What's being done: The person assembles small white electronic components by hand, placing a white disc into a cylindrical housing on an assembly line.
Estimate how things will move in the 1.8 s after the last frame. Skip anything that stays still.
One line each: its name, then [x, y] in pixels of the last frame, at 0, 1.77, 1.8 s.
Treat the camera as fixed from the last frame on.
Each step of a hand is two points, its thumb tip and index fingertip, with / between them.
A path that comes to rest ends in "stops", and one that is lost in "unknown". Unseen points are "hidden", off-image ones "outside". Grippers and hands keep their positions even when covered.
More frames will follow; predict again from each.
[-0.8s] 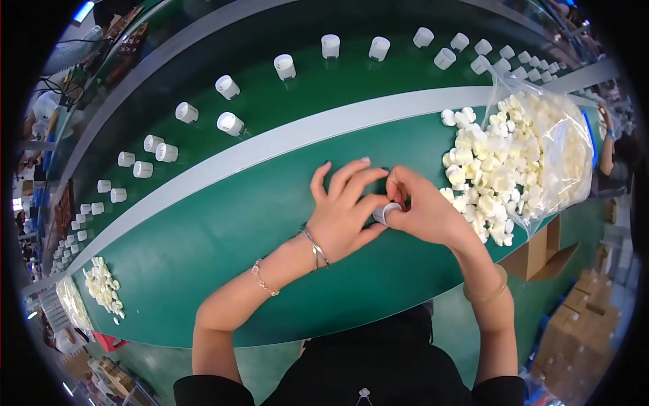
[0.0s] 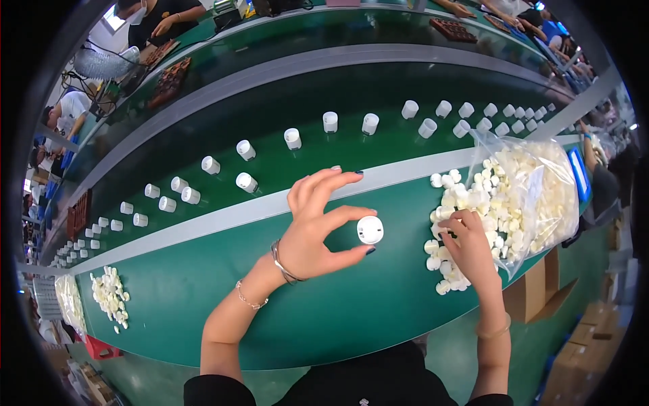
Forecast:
white cylindrical housing: [370, 229] [328, 175] [328, 175]
left hand: [359, 247]/[369, 220] [326, 183]/[330, 158] [323, 182]/[327, 157]
right hand: [447, 237]/[446, 225] [395, 256]/[400, 237] [394, 256]/[399, 237]

